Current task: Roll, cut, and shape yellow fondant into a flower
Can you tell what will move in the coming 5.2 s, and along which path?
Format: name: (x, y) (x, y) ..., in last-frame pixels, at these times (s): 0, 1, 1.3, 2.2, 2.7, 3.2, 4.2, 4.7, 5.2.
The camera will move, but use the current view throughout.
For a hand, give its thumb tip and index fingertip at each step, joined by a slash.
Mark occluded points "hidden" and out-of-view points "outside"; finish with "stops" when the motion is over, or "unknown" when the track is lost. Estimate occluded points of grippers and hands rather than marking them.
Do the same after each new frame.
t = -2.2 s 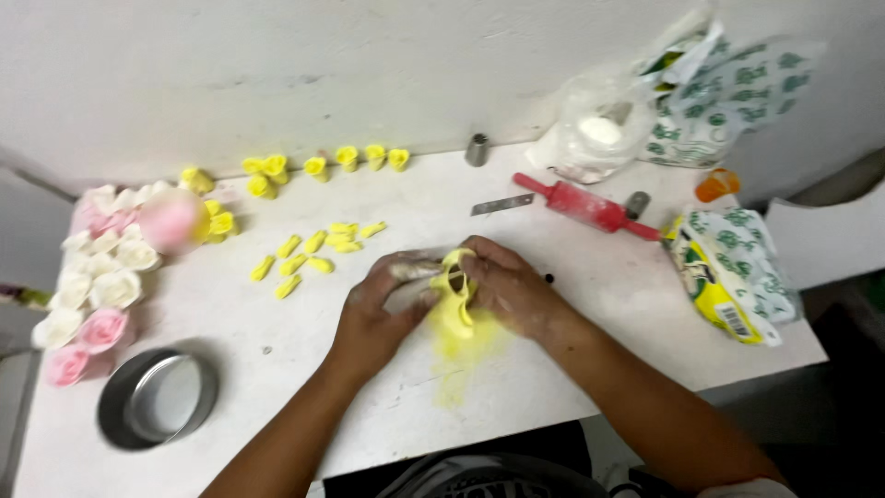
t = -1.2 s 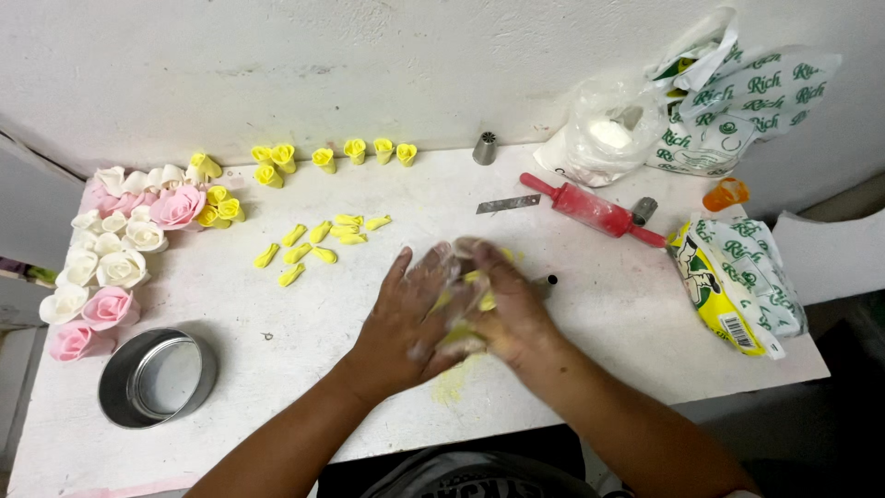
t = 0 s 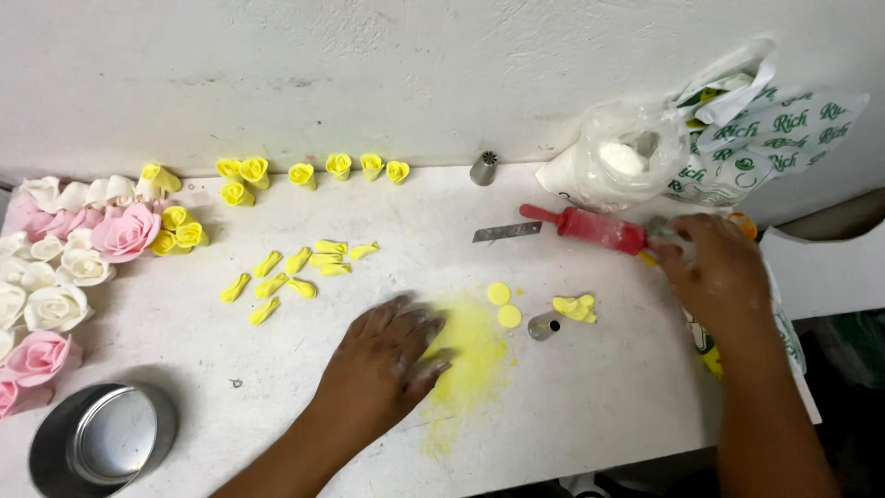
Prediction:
red rolling pin: (602, 231) (604, 308) stops
yellow-handled modelling tool: hidden (616, 237) (628, 222) (606, 351) (555, 366) (507, 389) (493, 378) (511, 377) (507, 396)
yellow fondant disc: (509, 315) (509, 315) (509, 315) (504, 327) (445, 411) (445, 411) (462, 393) (456, 390) (470, 394)
left hand: (445, 363)/(440, 321) (557, 349)/(557, 327) (603, 348)/(605, 331) (503, 348)/(512, 308) (433, 445)/(436, 396) (413, 387)/(417, 350) (467, 442)/(463, 371) (452, 433)/(434, 372) (453, 438)/(460, 382)
right hand: (655, 244)/(672, 227) (630, 271)/(641, 258) (646, 251)/(645, 236) (606, 373)/(604, 353) (569, 382)/(565, 357) (526, 400)/(519, 377) (513, 379)/(503, 367) (520, 393)/(519, 368) (528, 405)/(522, 391)

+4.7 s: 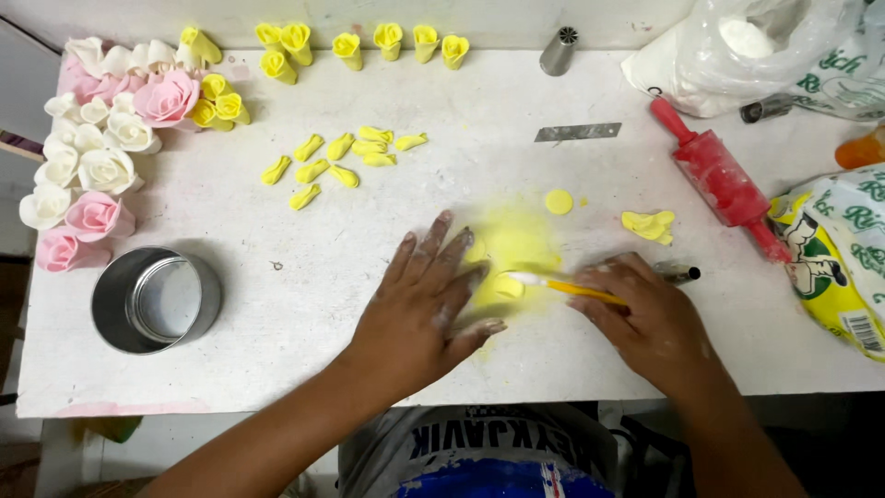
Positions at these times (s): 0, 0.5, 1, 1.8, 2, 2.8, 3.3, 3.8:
yellow-handled modelling tool: (567, 288) (561, 305) (555, 288) (565, 308) (559, 314) (553, 295) (608, 273) (522, 335)
yellow fondant disc: (507, 286) (522, 292) (525, 293) (520, 295) (523, 265) stops
left hand: (499, 328)/(485, 266) (499, 336)/(513, 280) (524, 343)/(523, 281) (507, 371)/(514, 291) (482, 346)/(490, 281) (488, 343)/(492, 277) (515, 285)/(509, 202) (462, 383)/(452, 306)
right hand: (576, 304)/(577, 280) (585, 316)/(578, 302) (581, 286)/(568, 277) (581, 318)/(577, 307) (579, 324)/(571, 307) (578, 299)/(566, 281) (621, 287)/(622, 271) (543, 347)/(537, 332)

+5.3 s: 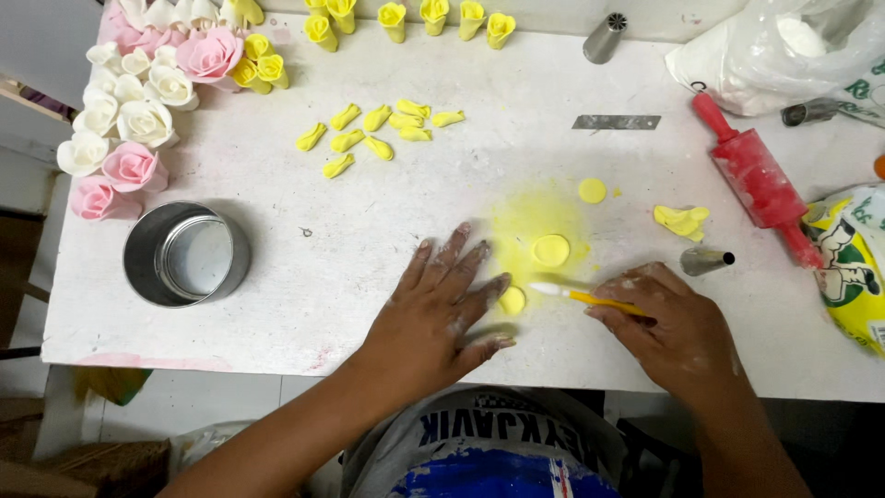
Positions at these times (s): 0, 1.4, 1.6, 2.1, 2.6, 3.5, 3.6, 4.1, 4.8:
yellow-handled modelling tool: (586, 297) (555, 318) (563, 312) (619, 275) (649, 262) (562, 323) (560, 312) (556, 306) (598, 313)
yellow fondant disc: (592, 191) (592, 191) (592, 191) (592, 191) (571, 228) (527, 308) (530, 313) (532, 303) (534, 317)
yellow fondant disc: (512, 299) (516, 294) (512, 245) stops
left hand: (510, 341)/(505, 279) (520, 385)/(524, 313) (482, 333)/(476, 258) (519, 277)/(519, 193) (592, 220)/(610, 178) (513, 359)/(528, 314) (519, 348)/(529, 296) (532, 354)/(529, 292) (530, 356)/(527, 300)
right hand: (594, 312)/(594, 296) (567, 330)/(567, 318) (576, 325)/(576, 308) (631, 292)/(638, 276) (656, 277)/(669, 263) (584, 332)/(575, 325) (587, 321)/(573, 315) (577, 309)/(567, 299) (605, 329)/(605, 308)

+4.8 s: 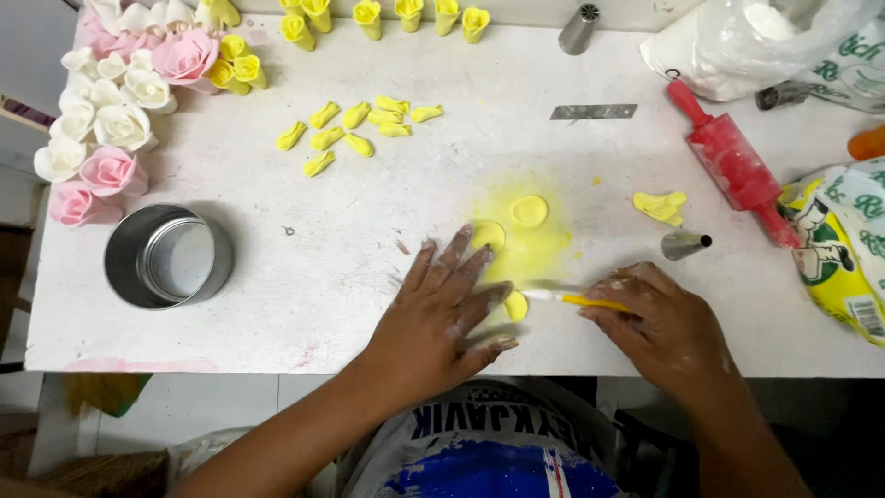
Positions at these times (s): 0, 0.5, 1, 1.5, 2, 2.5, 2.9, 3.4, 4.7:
yellow-handled modelling tool: (579, 300) (557, 327) (560, 322) (600, 304) (559, 318) (559, 329) (567, 306) (580, 278) (583, 224)
yellow fondant disc: (514, 306) (524, 308) (527, 300) (530, 302) (530, 302) (528, 300) (524, 284) stops
left hand: (512, 344)/(507, 289) (513, 378)/(527, 323) (529, 358)/(533, 301) (505, 365)/(514, 292) (511, 365)/(523, 293) (517, 377)/(531, 310) (536, 349)/(542, 261) (526, 304)/(515, 222) (280, 266)/(215, 209)
right hand: (587, 316)/(586, 295) (577, 338)/(568, 327) (583, 339)/(575, 326) (611, 323)/(610, 293) (576, 332)/(564, 309) (580, 343)/(571, 326) (592, 315)/(584, 294) (599, 297)/(598, 275) (596, 252)/(594, 228)

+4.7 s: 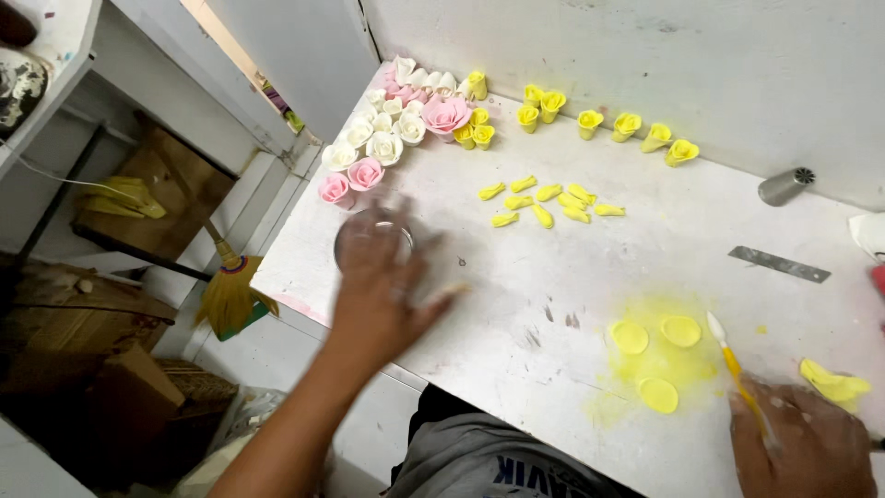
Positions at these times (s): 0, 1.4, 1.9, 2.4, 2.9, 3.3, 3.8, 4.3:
yellow-handled modelling tool: (733, 365) (767, 353) stops
left hand: (461, 291)/(444, 234) (611, 405)/(640, 351) (622, 383)/(644, 322) (612, 386)/(636, 333) (426, 294)/(401, 255) (414, 287)/(389, 247) (649, 411)/(684, 328) (663, 408)/(690, 344)
right hand: (741, 399)/(745, 374) (674, 380)/(654, 350) (674, 381)/(653, 350) (675, 384)/(652, 349) (744, 374)/(731, 338) (733, 374)/(714, 336) (738, 373)/(710, 337) (732, 371)/(707, 347)

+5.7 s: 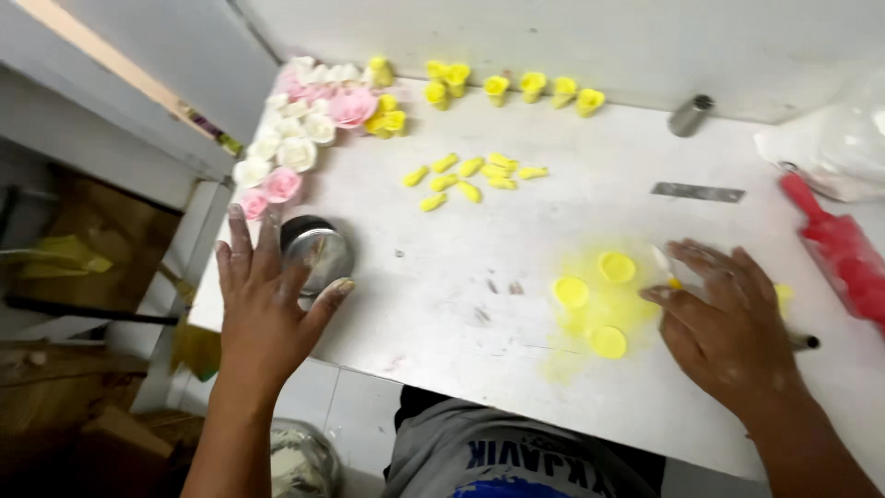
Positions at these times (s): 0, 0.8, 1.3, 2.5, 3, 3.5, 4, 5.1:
small yellow fondant rose: (589, 102) (589, 102) (589, 102) (589, 102) (589, 102) (584, 98) (604, 198) (554, 204)
left hand: (347, 290)/(321, 259) (581, 413)/(610, 333) (583, 402)/(605, 330) (607, 358)/(641, 337) (580, 307)/(587, 288) (574, 305)/(585, 285) (546, 223)/(557, 208) (549, 217)/(545, 199)
right hand: (672, 309)/(650, 296) (662, 373)/(628, 346) (656, 372)/(626, 347) (644, 259)/(626, 189) (570, 117)/(602, 62) (566, 110)/(588, 73) (585, 217)/(619, 159) (621, 276)/(629, 247)

